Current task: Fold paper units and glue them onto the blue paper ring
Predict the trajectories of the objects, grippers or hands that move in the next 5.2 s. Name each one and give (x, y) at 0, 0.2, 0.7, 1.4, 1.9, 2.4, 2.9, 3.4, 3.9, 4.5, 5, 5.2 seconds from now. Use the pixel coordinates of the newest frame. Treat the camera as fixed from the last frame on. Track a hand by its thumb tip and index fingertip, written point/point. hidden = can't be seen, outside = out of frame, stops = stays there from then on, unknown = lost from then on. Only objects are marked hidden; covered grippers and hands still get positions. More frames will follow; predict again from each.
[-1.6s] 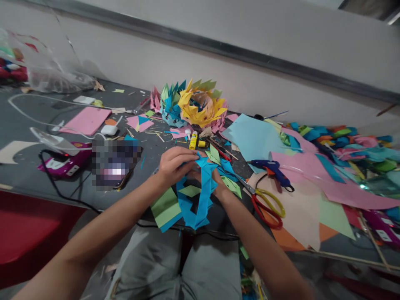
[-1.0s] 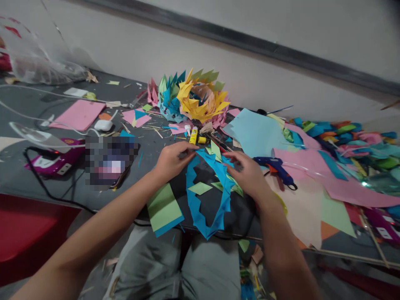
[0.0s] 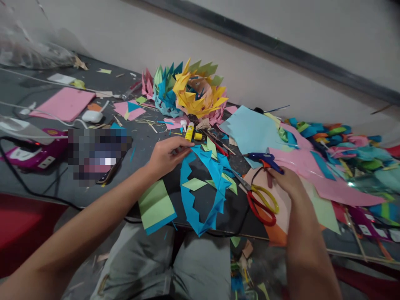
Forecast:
blue paper ring: (204, 188) (204, 187) (207, 175) (208, 178) (209, 177) (210, 178) (210, 178) (211, 175) (209, 175) stops
blue hot glue gun: (266, 161) (287, 156) (248, 177) (222, 181) (222, 180) (222, 180) (225, 179) (229, 177) (285, 164) (275, 171) stops
folded green paper unit: hidden hidden hidden hidden hidden hidden hidden hidden (217, 186) (231, 184) (237, 180) (237, 180)
left hand: (191, 149)/(193, 147) (190, 149)/(192, 147) (186, 144)/(187, 143) (188, 148)/(190, 146) (188, 148)/(190, 147) (188, 149)/(191, 147) (189, 149)/(191, 148) (189, 150)/(191, 148) (187, 145)/(188, 144) stops
right hand: (269, 169)/(270, 176) (285, 169)/(290, 171) (250, 187)/(254, 186) (228, 193)/(231, 183) (229, 192)/(232, 185) (232, 191)/(231, 186) (239, 188)/(236, 183) (238, 187)/(241, 178) (286, 178)/(290, 172) (228, 186)/(231, 180) (242, 183)/(242, 180) (234, 184)/(235, 170)

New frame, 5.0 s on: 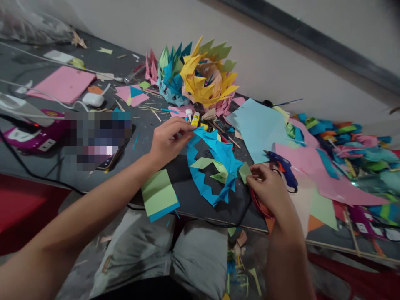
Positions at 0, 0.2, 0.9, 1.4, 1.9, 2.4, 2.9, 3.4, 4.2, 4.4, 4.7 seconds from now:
folded green paper unit: (245, 172) (246, 171) (215, 177) (213, 177) (209, 170) (206, 174) (203, 176) (195, 178) stops
right hand: (246, 176)/(246, 173) (238, 177)/(240, 163) (225, 175)/(222, 168) (228, 175)/(220, 162) (217, 172)/(213, 166) (206, 175)/(203, 172) (200, 177)/(198, 174) (198, 179)/(195, 179) (192, 179)/(198, 179) (194, 175)/(199, 178) (191, 178)/(199, 177)

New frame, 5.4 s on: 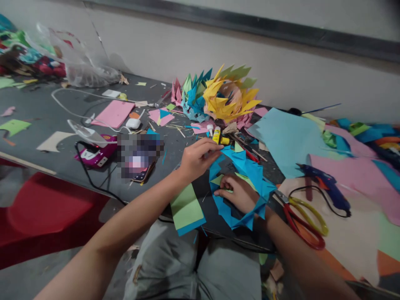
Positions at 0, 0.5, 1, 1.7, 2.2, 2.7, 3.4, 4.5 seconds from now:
yellow glue stick: (217, 134) (217, 134) (217, 134) (228, 132) (218, 187) (222, 195) (218, 194) (216, 187)
right hand: (214, 189)/(223, 190) (261, 152)/(259, 155) (225, 134)/(227, 137) (229, 140)/(228, 133) (230, 190)/(214, 182) (242, 210)/(220, 201) (237, 200)/(218, 192) (231, 189)/(213, 181)

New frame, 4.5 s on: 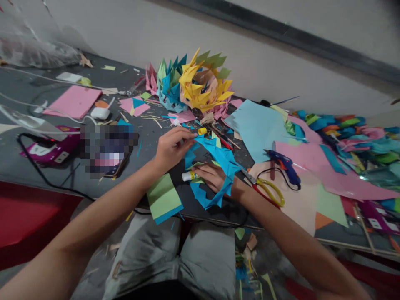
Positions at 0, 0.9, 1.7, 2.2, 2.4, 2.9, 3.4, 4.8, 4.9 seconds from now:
blue paper ring: (212, 170) (209, 167) (212, 169) (212, 168) (211, 168) (211, 168) (213, 169) (199, 158) (200, 158)
blue hot glue gun: (283, 163) (283, 163) (296, 151) (239, 174) (228, 179) (227, 183) (232, 181) (279, 164) (279, 164)
yellow glue stick: (191, 176) hidden (193, 147) stops
folded green paper unit: (198, 180) (202, 174) (204, 176) (202, 174) (202, 173) (203, 175) (203, 176) (195, 168) (197, 167)
left hand: (194, 140)/(196, 138) (190, 136)/(192, 134) (192, 138)/(194, 136) (192, 139)/(194, 138) (192, 139)/(195, 138) (192, 139)/(195, 139) (194, 139)/(195, 139) (180, 127)/(181, 121) (181, 128)/(182, 122)

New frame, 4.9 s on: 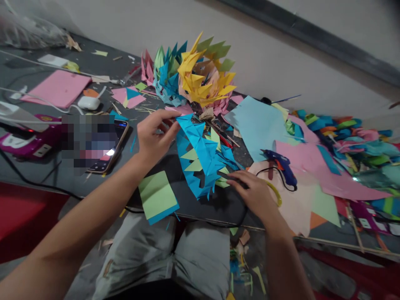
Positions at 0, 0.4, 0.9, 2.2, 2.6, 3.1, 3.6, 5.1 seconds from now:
blue paper ring: (199, 157) (204, 158) (203, 160) (206, 162) (205, 162) (204, 162) (205, 162) (202, 166)
yellow glue stick: (191, 144) (191, 144) (191, 144) (191, 144) (191, 144) (191, 144) (191, 144) (198, 186)
folded green paper unit: (194, 166) (196, 168) (193, 169) (191, 171) stops
folded green paper unit: (223, 182) hidden hidden (197, 185) (196, 188) (197, 188) (197, 188) hidden
left hand: (179, 122)/(180, 116) (182, 124)/(181, 120) (184, 127)/(185, 123) (185, 129)/(186, 123) (186, 128)/(187, 123) (184, 129)/(188, 125) (184, 129)/(188, 124) (186, 132)/(189, 129)
right hand: (232, 179)/(228, 177) (220, 183)/(217, 185) (228, 184)/(222, 182) (204, 191)/(199, 191) (204, 195)/(197, 194) (210, 195)/(197, 195) (209, 191)/(196, 190) (216, 190)/(207, 190)

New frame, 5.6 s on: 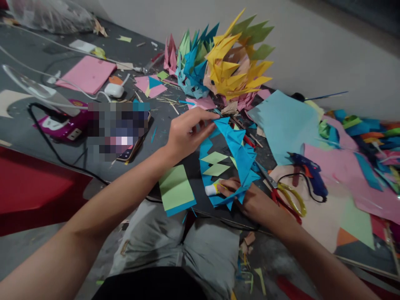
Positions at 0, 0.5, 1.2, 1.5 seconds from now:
right hand: (232, 193)/(213, 191) (230, 193)/(221, 200) (231, 197)/(211, 184) (236, 208)/(217, 197)

